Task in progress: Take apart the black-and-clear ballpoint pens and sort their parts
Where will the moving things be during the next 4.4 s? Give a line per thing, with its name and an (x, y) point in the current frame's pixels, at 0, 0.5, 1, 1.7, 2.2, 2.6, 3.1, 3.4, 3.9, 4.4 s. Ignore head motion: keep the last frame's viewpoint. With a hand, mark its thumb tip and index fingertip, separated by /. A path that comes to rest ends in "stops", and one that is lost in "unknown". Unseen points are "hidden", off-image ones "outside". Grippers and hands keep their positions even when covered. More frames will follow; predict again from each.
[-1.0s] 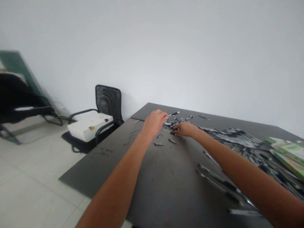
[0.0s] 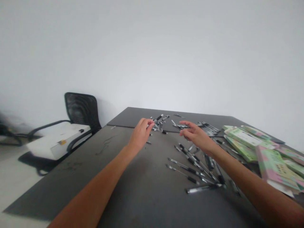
clear pen barrel with black grip: (153, 121) (172, 131) (184, 150) (186, 153) (185, 149) (155, 119) (139, 113) stops
thin black ink refill: hidden (206, 125) (240, 128) (231, 129) hidden hidden hidden hidden hidden hidden
left hand: (152, 124)/(153, 124) (167, 137)/(168, 137) (180, 154)/(182, 154) (182, 157)/(184, 156) (181, 155)/(182, 154) (155, 128)/(155, 126) (139, 120)/(140, 120) stops
right hand: (181, 131)/(177, 125) (206, 129)/(200, 122) (237, 125)/(220, 136) (225, 128)/(212, 138) (206, 140)/(196, 126) (215, 128)/(205, 142) (200, 134)/(202, 145) (198, 135)/(198, 141) (198, 137)/(198, 142) (200, 137)/(201, 144)

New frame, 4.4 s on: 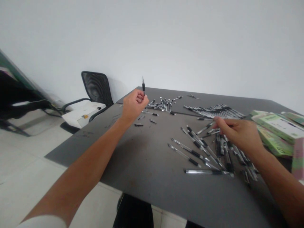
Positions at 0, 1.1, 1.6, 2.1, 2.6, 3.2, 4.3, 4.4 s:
clear pen barrel with black grip: (143, 89) (152, 93) (153, 94) (153, 94) (153, 94) (161, 100) (197, 140) (197, 139)
silver cone pen tip: hidden hidden hidden hidden hidden (182, 94) (216, 118) (218, 121)
left hand: (145, 97)/(144, 97) (148, 100)/(148, 101) (149, 101)/(149, 102) (149, 101)/(149, 102) (149, 101)/(150, 103) (156, 107)/(157, 108) (188, 147)/(190, 149) (188, 147)/(191, 149)
right hand: (215, 119)/(214, 128) (175, 104)/(176, 101) (176, 104)/(177, 102) unknown

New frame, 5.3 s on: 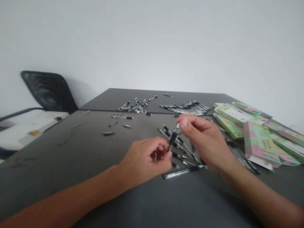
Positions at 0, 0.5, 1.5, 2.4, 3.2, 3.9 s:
left hand: (165, 153)/(166, 154) (167, 154)/(168, 155) (169, 153)/(170, 156) (170, 151)/(170, 156) (173, 152)/(174, 162) (174, 149)/(176, 156)
right hand: (179, 121)/(176, 125) (176, 124)/(177, 130) (175, 131)/(171, 126) (177, 125)/(167, 124) (179, 126)/(168, 128) (177, 126)/(168, 127)

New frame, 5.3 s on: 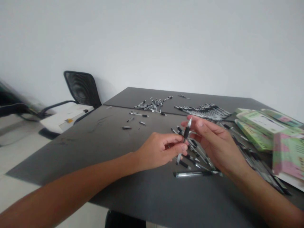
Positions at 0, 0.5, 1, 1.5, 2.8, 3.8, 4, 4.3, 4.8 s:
clear pen barrel with black grip: (185, 136) (170, 129) (160, 122) (158, 121) (169, 133) (173, 136) (173, 136) (158, 121) (157, 120)
silver cone pen tip: (190, 122) (170, 116) (165, 109) (162, 109) (176, 124) (181, 130) (180, 131) (162, 110) (160, 109)
left hand: (187, 146)/(187, 150) (171, 135)/(174, 134) (163, 119)/(161, 128) (159, 111)/(160, 127) (177, 125)/(166, 141) (176, 130)/(171, 146) (176, 131)/(169, 147) (165, 118)/(160, 130) (164, 117)/(158, 129)
right hand: (197, 122)/(187, 119) (190, 127)/(200, 141) (192, 129)/(206, 143) (217, 117)/(223, 131) (199, 148)/(194, 145) (203, 138)/(198, 135) (203, 137)/(199, 135) (211, 131)/(209, 129) (230, 140)/(229, 139)

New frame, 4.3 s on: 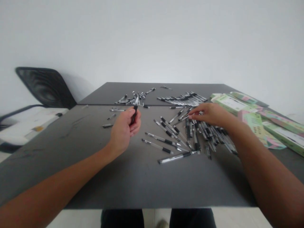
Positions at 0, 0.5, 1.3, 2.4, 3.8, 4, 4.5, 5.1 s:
clear pen barrel with black grip: (134, 113) (133, 112) (140, 114) (144, 118) stops
silver cone pen tip: (137, 101) (134, 100) (143, 105) (149, 109) stops
left hand: (141, 109)/(137, 122) (139, 108)/(135, 121) (146, 114)/(141, 124) (149, 119)/(144, 129) (149, 119)/(143, 129) (150, 120)/(144, 130) (150, 121)/(144, 130) (148, 121)/(143, 130)
right hand: (189, 116)/(188, 115) (205, 122)/(205, 121) (195, 127)/(194, 125) (224, 129)/(219, 128) (216, 140)/(214, 136) (218, 140)/(213, 136) (213, 139)/(210, 133) (218, 138)/(213, 134)

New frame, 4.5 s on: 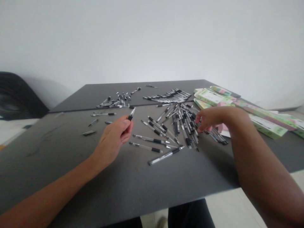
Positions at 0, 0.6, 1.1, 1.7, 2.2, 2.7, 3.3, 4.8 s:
clear pen barrel with black grip: (129, 119) (129, 119) (129, 119) (138, 126) (141, 129) (142, 129) (142, 129) (145, 129)
silver cone pen tip: (133, 112) (133, 112) (133, 112) (144, 120) (147, 125) (149, 125) (149, 126) hidden
clear pen cap with black clip: hidden hidden hidden (171, 108) (155, 120) (158, 119) (159, 120) (153, 127)
left hand: (133, 123)/(128, 133) (131, 123)/(127, 134) (131, 124)/(127, 134) (136, 128)/(132, 142) (140, 131)/(136, 144) (141, 131)/(146, 139) (142, 131)/(139, 144) (143, 133)/(144, 129)
right hand: (198, 132)/(196, 126) (203, 131)/(198, 127) (200, 124)/(196, 123) (167, 112)/(167, 111) (152, 128)/(150, 124) (158, 124)/(148, 116) (159, 125)/(150, 120) (156, 130)/(148, 132)

